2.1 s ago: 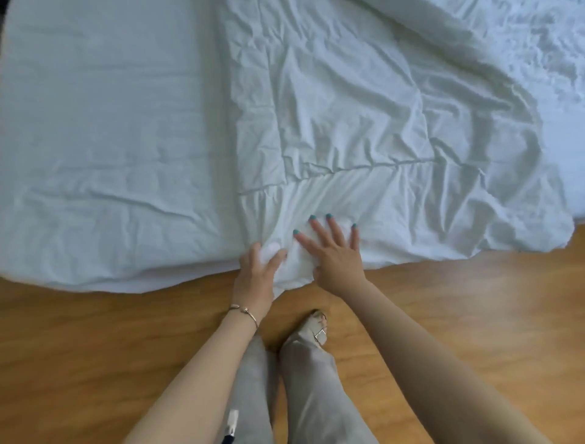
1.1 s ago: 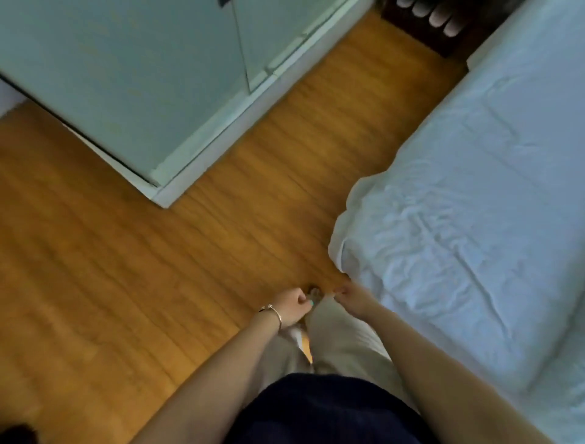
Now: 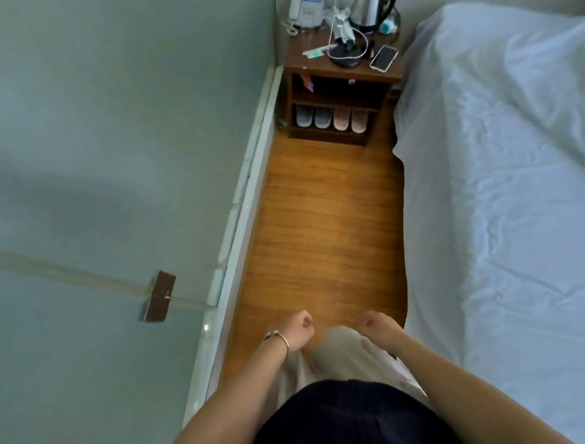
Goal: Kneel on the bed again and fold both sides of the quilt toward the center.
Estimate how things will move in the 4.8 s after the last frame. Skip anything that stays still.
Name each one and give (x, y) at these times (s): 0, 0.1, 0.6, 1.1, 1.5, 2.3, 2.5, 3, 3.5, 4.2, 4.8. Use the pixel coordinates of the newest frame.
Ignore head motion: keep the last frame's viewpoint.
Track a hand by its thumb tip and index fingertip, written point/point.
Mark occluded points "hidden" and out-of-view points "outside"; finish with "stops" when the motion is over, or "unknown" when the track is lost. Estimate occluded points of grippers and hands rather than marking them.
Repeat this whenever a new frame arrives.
white quilt: (539, 96) (539, 96) (539, 96) (539, 96) (539, 96) outside outside outside outside outside outside
left hand: (312, 326)/(314, 323) (316, 292)/(316, 291) (347, 180)/(345, 181) (388, 96)/(384, 100) (441, 62)/(439, 68) (492, 74)/(515, 74) (518, 56)/(547, 52) outside outside outside outside
right hand: (358, 327)/(359, 327) (353, 305)/(353, 306) (380, 183)/(382, 186) (408, 117)/(407, 123) (442, 84)/(441, 91) (519, 74)/(554, 84) (540, 64)/(582, 65) outside outside outside outside

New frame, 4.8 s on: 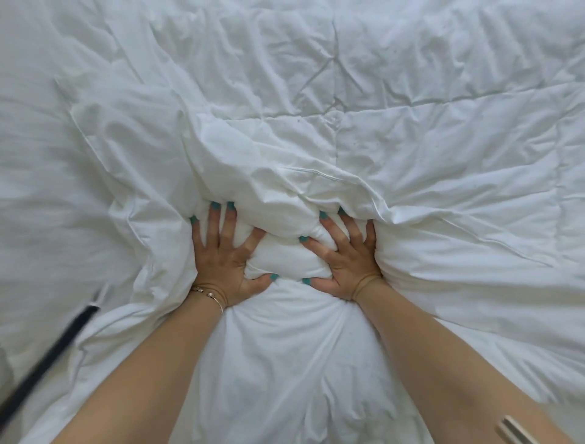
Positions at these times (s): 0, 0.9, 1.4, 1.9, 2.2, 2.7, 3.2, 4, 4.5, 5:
white quilt: (329, 229) outside outside outside outside (549, 152) (463, 220) (334, 274) (286, 246) (336, 212)
left hand: (273, 265)/(262, 217) (584, 352)/outside (547, 147)/(526, 136) (544, 108)/(539, 46) (565, 99)/(519, 27) (508, 75)/(517, 28) (508, 111)/(511, 67) (144, 148)/(138, 101) outside (181, 119)/(146, 40)
right hand: (304, 272)/(303, 231) outside outside (583, 133)/outside outside (564, 51)/(584, 3) (540, 127)/outside (340, 197)/(360, 110) (295, 89)/(326, 16) (339, 145)/(364, 68)

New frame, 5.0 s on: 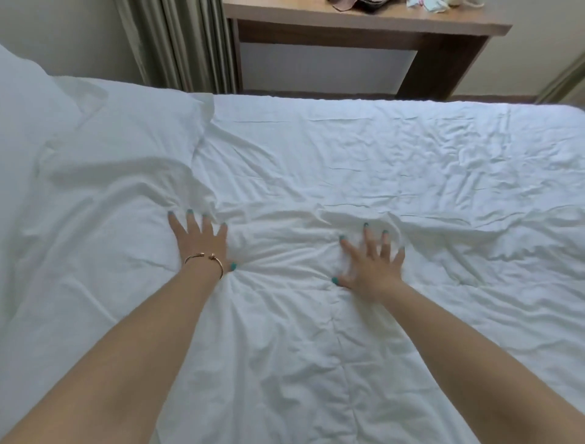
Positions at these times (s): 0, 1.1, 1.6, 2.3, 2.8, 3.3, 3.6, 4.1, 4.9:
white quilt: (338, 320) (469, 321) (521, 311) (512, 311) (483, 302) (467, 304) (427, 315) (330, 345) (335, 357)
left hand: (236, 258)/(226, 218) (426, 246)/(426, 237) (450, 226)/(448, 222) (455, 204)/(451, 199) (474, 239)/(452, 217) (463, 239)/(446, 218) (385, 259)/(383, 232) (255, 297)/(221, 256) (175, 316)/(146, 249)
right hand: (334, 276)/(344, 236) (495, 251)/(491, 225) (524, 261)/(511, 214) (518, 211)/(516, 210) (477, 234)/(470, 216) (472, 232)/(467, 214) (444, 250)/(441, 228) (307, 293)/(297, 259) (160, 274)/(186, 225)

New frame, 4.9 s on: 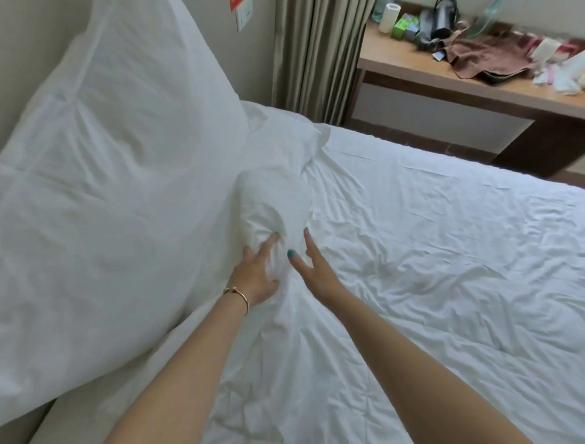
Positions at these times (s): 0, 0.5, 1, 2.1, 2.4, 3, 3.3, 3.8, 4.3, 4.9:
white quilt: (375, 348) (388, 352) (389, 351) (363, 416) (348, 394) (262, 360) (299, 352) (399, 360) stops
left hand: (279, 280)/(277, 233) (321, 240)/(303, 216) (266, 219)/(269, 187) (247, 411)/(236, 330) (223, 398)/(214, 329) (153, 389)/(144, 346) (251, 334)/(221, 299) (375, 325)/(370, 293) outside outside
right hand: (289, 251)/(305, 227) (335, 270)/(338, 219) (349, 226)/(387, 194) (309, 241)/(286, 220) (314, 242)/(297, 229) (202, 232)/(229, 195) (261, 243)/(271, 208) (436, 372)/(450, 347) outside outside

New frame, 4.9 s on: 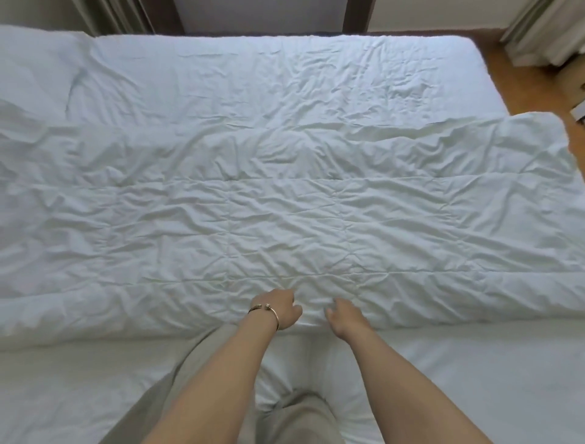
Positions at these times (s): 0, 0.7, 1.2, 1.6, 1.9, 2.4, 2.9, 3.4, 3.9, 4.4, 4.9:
white quilt: (292, 229) (292, 229) (292, 229) (402, 211) (405, 209) (406, 205) (420, 199) (422, 200) (425, 199) (450, 206) (472, 206)
left hand: (297, 302)/(289, 299) (301, 267)/(293, 260) (369, 223)/(354, 219) (441, 221)/(426, 184) (435, 224)/(419, 186) (426, 213)/(413, 191) (417, 214)/(408, 194) (422, 191)/(409, 186) (426, 115)/(421, 112) (526, 201)/(507, 182) (550, 239)/(526, 204)
right hand: (327, 306)/(334, 302) (323, 271)/(335, 281) (392, 219)/(404, 224) (438, 215)/(447, 190) (428, 218)/(439, 191) (425, 219)/(434, 194) (423, 220)/(436, 194) (433, 200)/(437, 189) (470, 121)/(470, 118) (540, 207)/(544, 191) (562, 219)/(579, 209)

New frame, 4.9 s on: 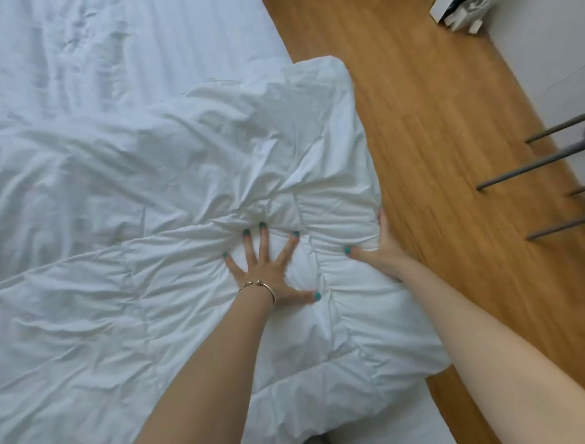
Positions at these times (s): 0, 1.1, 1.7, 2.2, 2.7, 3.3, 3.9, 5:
white quilt: (206, 265) (155, 315) outside outside outside outside outside outside
left hand: (320, 296)/(294, 233) (276, 311)/(265, 272) outside outside outside outside outside outside
right hand: (343, 246)/(382, 206) (350, 274)/(388, 170) outside outside outside outside outside outside

